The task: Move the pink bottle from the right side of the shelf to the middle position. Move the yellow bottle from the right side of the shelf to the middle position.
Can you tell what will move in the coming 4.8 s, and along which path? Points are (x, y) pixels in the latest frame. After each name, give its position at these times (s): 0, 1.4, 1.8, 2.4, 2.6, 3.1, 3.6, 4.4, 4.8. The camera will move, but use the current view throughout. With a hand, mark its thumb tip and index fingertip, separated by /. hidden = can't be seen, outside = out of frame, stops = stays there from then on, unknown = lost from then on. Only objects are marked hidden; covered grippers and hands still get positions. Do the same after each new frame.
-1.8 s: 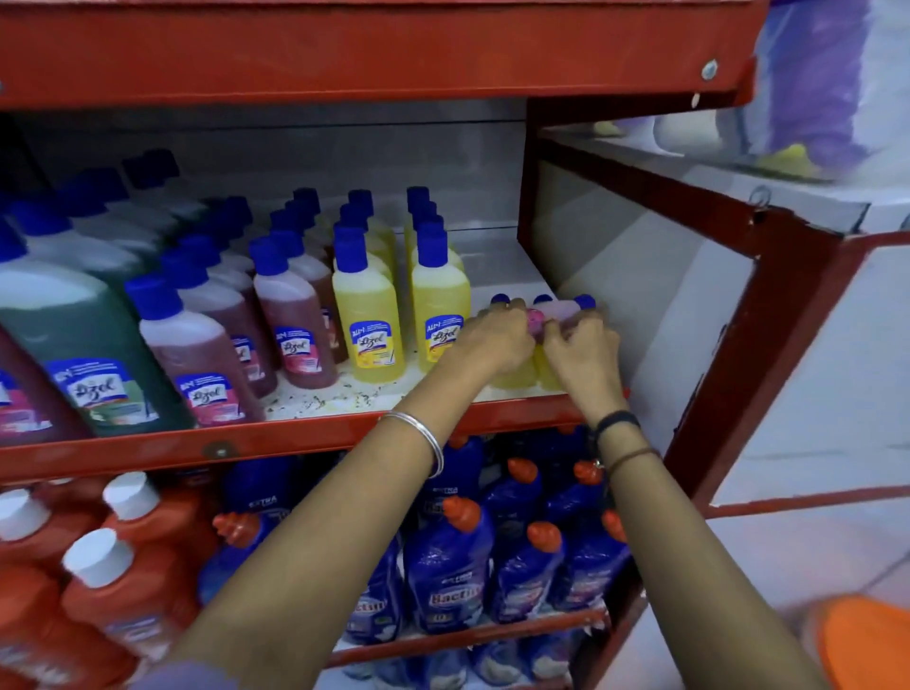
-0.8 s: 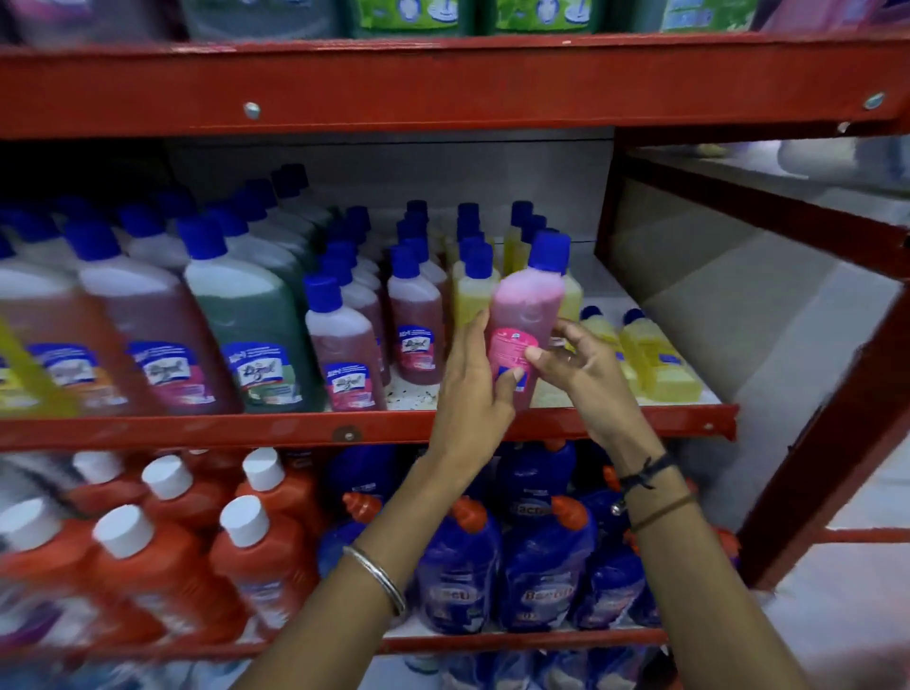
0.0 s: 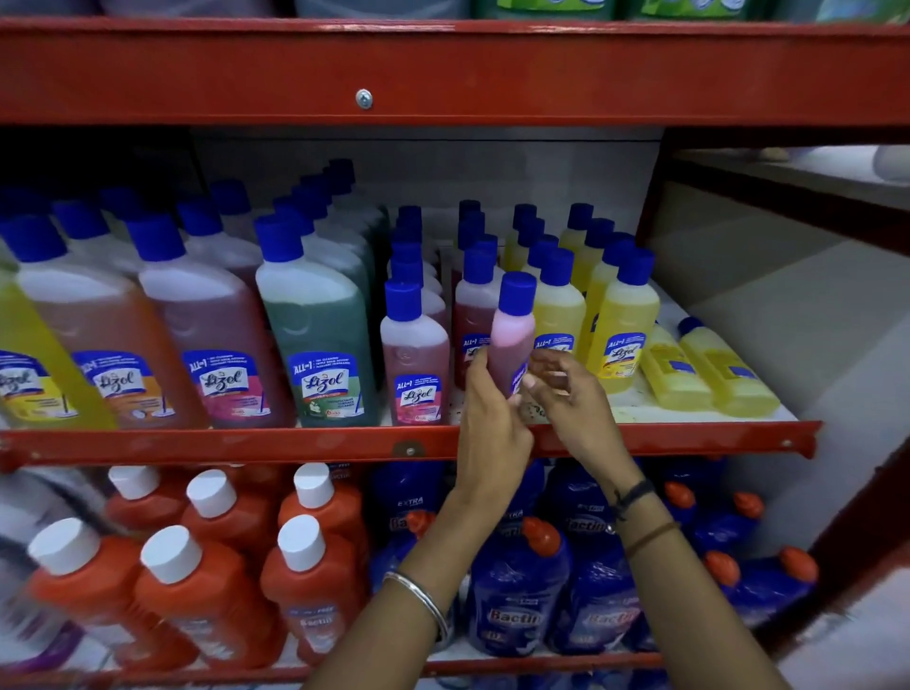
small pink bottle with blue cap: (510, 339) (489, 350) stops
small yellow bottle with blue cap: (671, 370) (675, 355) (703, 342) (703, 349) (702, 349) (657, 332) (581, 349) (568, 349) (571, 346)
small yellow Lizol bottle: (623, 324) (623, 324) (623, 324) (724, 310) (774, 294) (774, 294) (774, 294) (774, 294) (668, 332)
left hand: (515, 398)/(487, 344) (678, 359)/(662, 386) (688, 373)/(670, 358) (679, 375)/(675, 366) (680, 377)/(671, 367) (634, 387)/(620, 352) (547, 397)/(559, 376) (565, 406)/(553, 364) (589, 399)/(589, 365)
right hand: (524, 377)/(522, 356) (686, 368)/(716, 398) (715, 343)/(711, 356) (685, 381)/(692, 370) (682, 387)/(698, 371) (640, 392)/(675, 356) (590, 372)/(580, 358) (624, 359)/(654, 346) (616, 363)/(630, 340)

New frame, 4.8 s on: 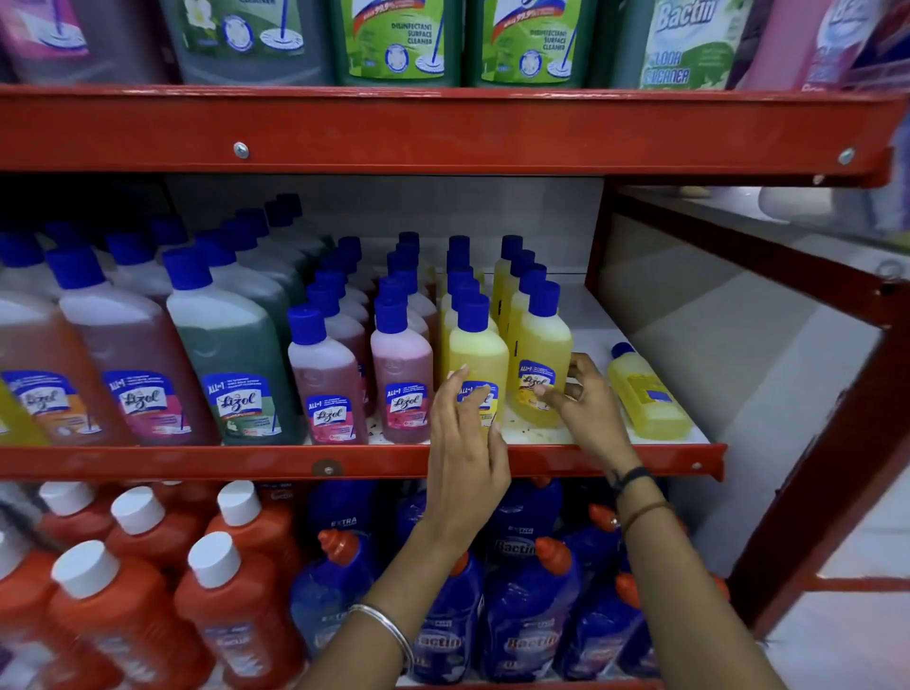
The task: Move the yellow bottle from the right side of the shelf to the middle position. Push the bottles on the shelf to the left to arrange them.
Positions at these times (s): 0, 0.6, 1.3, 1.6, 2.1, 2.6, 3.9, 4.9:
small yellow bottle with blue cap: (647, 394) (644, 391) (618, 355) (556, 374) (563, 369) (548, 371) (554, 381) (554, 381)
small yellow Lizol bottle: (542, 357) (530, 338) stops
left hand: (490, 421)/(488, 388) (608, 405)/(610, 382) (598, 410)/(584, 349) (545, 420)/(521, 366) (524, 426)/(545, 406) (534, 420)/(525, 372) (506, 423)/(442, 365) unknown
right hand: (531, 386)/(547, 365) (650, 369)/(667, 367) (613, 395)/(620, 367) (557, 414)/(569, 386) (540, 391)/(556, 369) (565, 384)/(557, 365) (491, 398)/(509, 377) (397, 402)/(431, 390)

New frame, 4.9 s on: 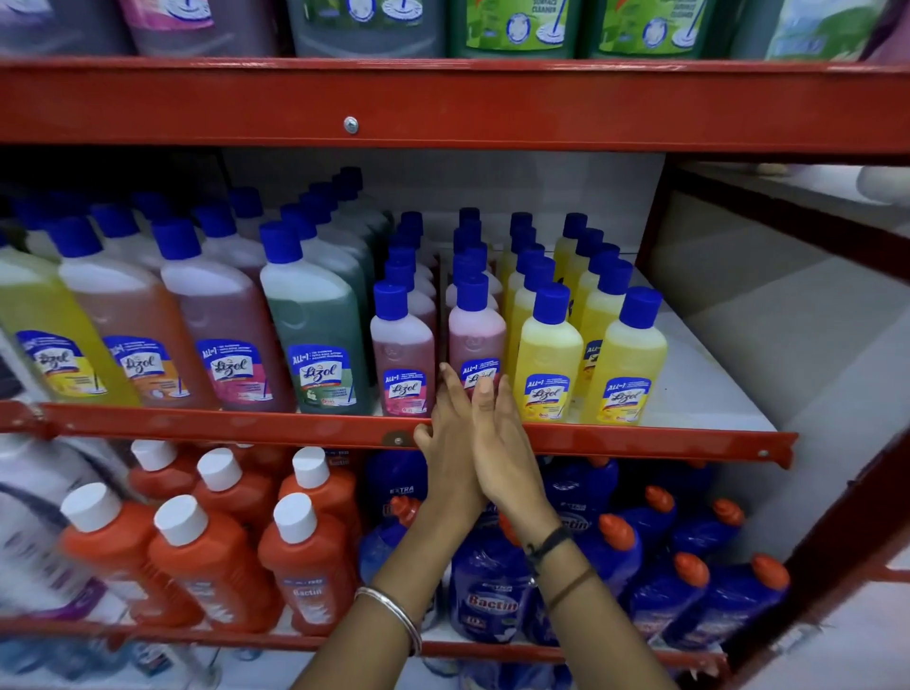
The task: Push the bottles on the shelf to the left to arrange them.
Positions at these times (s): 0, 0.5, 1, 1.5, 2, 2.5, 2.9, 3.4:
right hand: (484, 378)/(500, 367) (490, 377)/(494, 360) (493, 388)/(490, 373) (400, 394)/(425, 376) (319, 386)/(359, 365) (245, 387)/(281, 361) (182, 389)/(258, 371) (95, 383)/(184, 367)

